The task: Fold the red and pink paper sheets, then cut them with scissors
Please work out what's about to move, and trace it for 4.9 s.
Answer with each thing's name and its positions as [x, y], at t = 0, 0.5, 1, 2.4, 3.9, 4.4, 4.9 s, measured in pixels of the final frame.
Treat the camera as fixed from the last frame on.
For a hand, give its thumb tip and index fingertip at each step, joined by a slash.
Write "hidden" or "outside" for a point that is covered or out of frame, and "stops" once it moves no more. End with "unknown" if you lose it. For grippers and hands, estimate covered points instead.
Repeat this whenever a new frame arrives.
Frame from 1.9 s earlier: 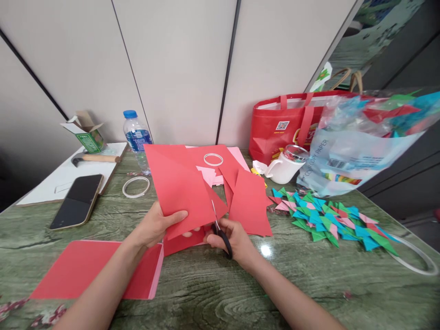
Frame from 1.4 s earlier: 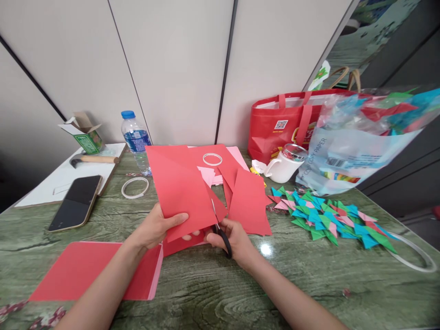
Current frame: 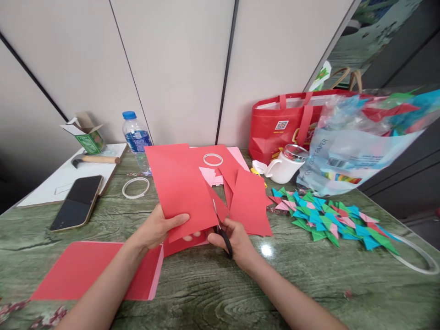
right hand: [209, 239]/[206, 225] [211, 239]/[205, 224] [212, 239]/[205, 224] [207, 239]/[207, 231] [209, 239]/[210, 233] [209, 237]/[211, 238] [209, 236]/[212, 243]

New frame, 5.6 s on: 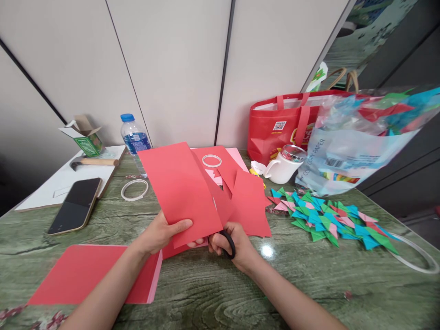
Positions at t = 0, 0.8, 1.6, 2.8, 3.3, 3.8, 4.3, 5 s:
creased red paper sheet: [192, 191] [194, 189] [196, 191] [178, 184] [196, 201] [204, 195] [197, 203] [202, 211]
black-handled scissors: [224, 234] [223, 232] [224, 235] [220, 238] [240, 205] [254, 201] [235, 214] [248, 201]
left hand: [194, 223]/[197, 223] [192, 224]/[194, 215] [193, 226]/[192, 215] [173, 203]/[173, 191] [176, 208]/[180, 200] [182, 204]/[184, 204] [183, 204]/[183, 205] [178, 204]/[183, 206]
right hand: [209, 238]/[218, 249] [209, 239]/[213, 243] [207, 240]/[212, 241] [215, 260]/[211, 246] [234, 202]/[231, 199] [239, 202]/[247, 195] [224, 212]/[225, 201] [234, 206]/[240, 197]

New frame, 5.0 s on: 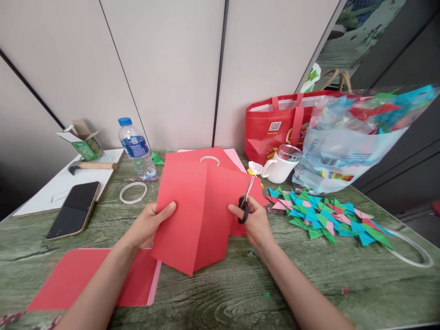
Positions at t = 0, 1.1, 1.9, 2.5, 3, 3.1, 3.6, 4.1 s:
creased red paper sheet: [200, 212] [195, 190] [203, 194] stops
black-handled scissors: [245, 201] [213, 235] [218, 232] stops
left hand: [176, 205]/[182, 208] [171, 197]/[170, 198] [180, 204]/[181, 205] stops
right hand: [231, 206]/[237, 197] [205, 246]/[194, 231] [199, 248]/[204, 233] [201, 245]/[205, 234] stops

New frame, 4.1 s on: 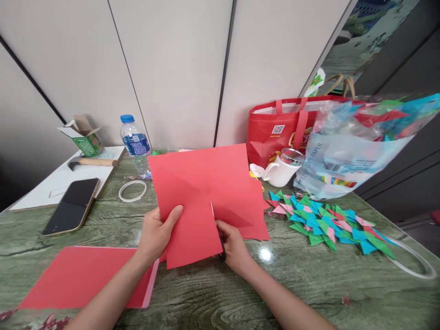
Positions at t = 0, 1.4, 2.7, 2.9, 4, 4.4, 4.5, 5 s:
creased red paper sheet: [204, 195] [209, 199] [209, 209] [209, 208] [202, 211] [175, 196] [178, 206] [170, 233]
black-handled scissors: [220, 237] [222, 236] [224, 231] [224, 231] [218, 228] [230, 232] [231, 225] [239, 215]
left hand: [181, 207]/[182, 208] [186, 210]/[186, 212] [191, 212]/[189, 215] [191, 212]/[190, 215] [178, 201]/[180, 200] [186, 219]/[177, 228] [195, 232]/[189, 229] [133, 191]/[155, 200]
right hand: [201, 245]/[202, 235] [202, 242]/[202, 231] [205, 237]/[206, 228] [206, 237]/[207, 228] [201, 246]/[202, 236] [214, 232]/[211, 211] [216, 227]/[214, 210] [226, 219]/[223, 205]

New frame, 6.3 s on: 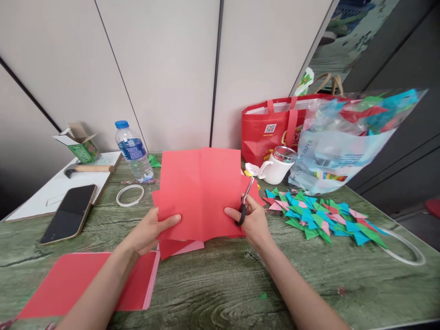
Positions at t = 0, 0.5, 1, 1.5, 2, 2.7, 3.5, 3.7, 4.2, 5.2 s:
creased red paper sheet: [201, 194] [202, 189] [178, 168] [191, 172] [192, 171] [192, 170] [192, 170] [191, 171] [194, 173] [200, 177]
black-handled scissors: [244, 204] [248, 199] [217, 230] [210, 237] stops
left hand: [179, 217]/[184, 207] [181, 211]/[184, 206] [170, 202]/[168, 197] [176, 207]/[176, 205] [177, 209]/[178, 209] [178, 210]/[178, 208] [177, 210]/[178, 207] [177, 210]/[178, 208] [179, 211]/[181, 210] [182, 213]/[183, 215]
right hand: [227, 209]/[232, 195] [232, 204]/[241, 194] [207, 238]/[207, 227] [198, 252]/[200, 238] [200, 252]/[201, 237] [198, 251]/[202, 237] [196, 247]/[202, 239] [197, 246]/[202, 240] [196, 246]/[201, 234] [199, 247]/[201, 235]

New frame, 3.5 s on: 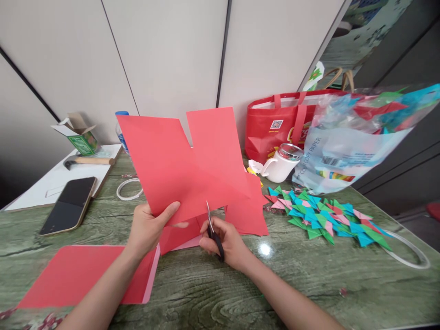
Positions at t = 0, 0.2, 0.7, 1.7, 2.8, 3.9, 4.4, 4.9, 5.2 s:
creased red paper sheet: [194, 165] [194, 166] [196, 167] [203, 172] [197, 177] stops
left hand: [178, 205]/[179, 202] [178, 206]/[179, 203] [180, 206]/[182, 206] [183, 209]/[184, 210] [183, 208]/[185, 207] [185, 208]/[184, 207] [185, 209]/[186, 211] [186, 209]/[188, 221] [187, 210]/[189, 222]
right hand: [197, 243]/[203, 236] [197, 242]/[203, 236] [198, 243]/[202, 230] [200, 244]/[202, 232] [200, 242]/[201, 230] [199, 237]/[203, 231] stops

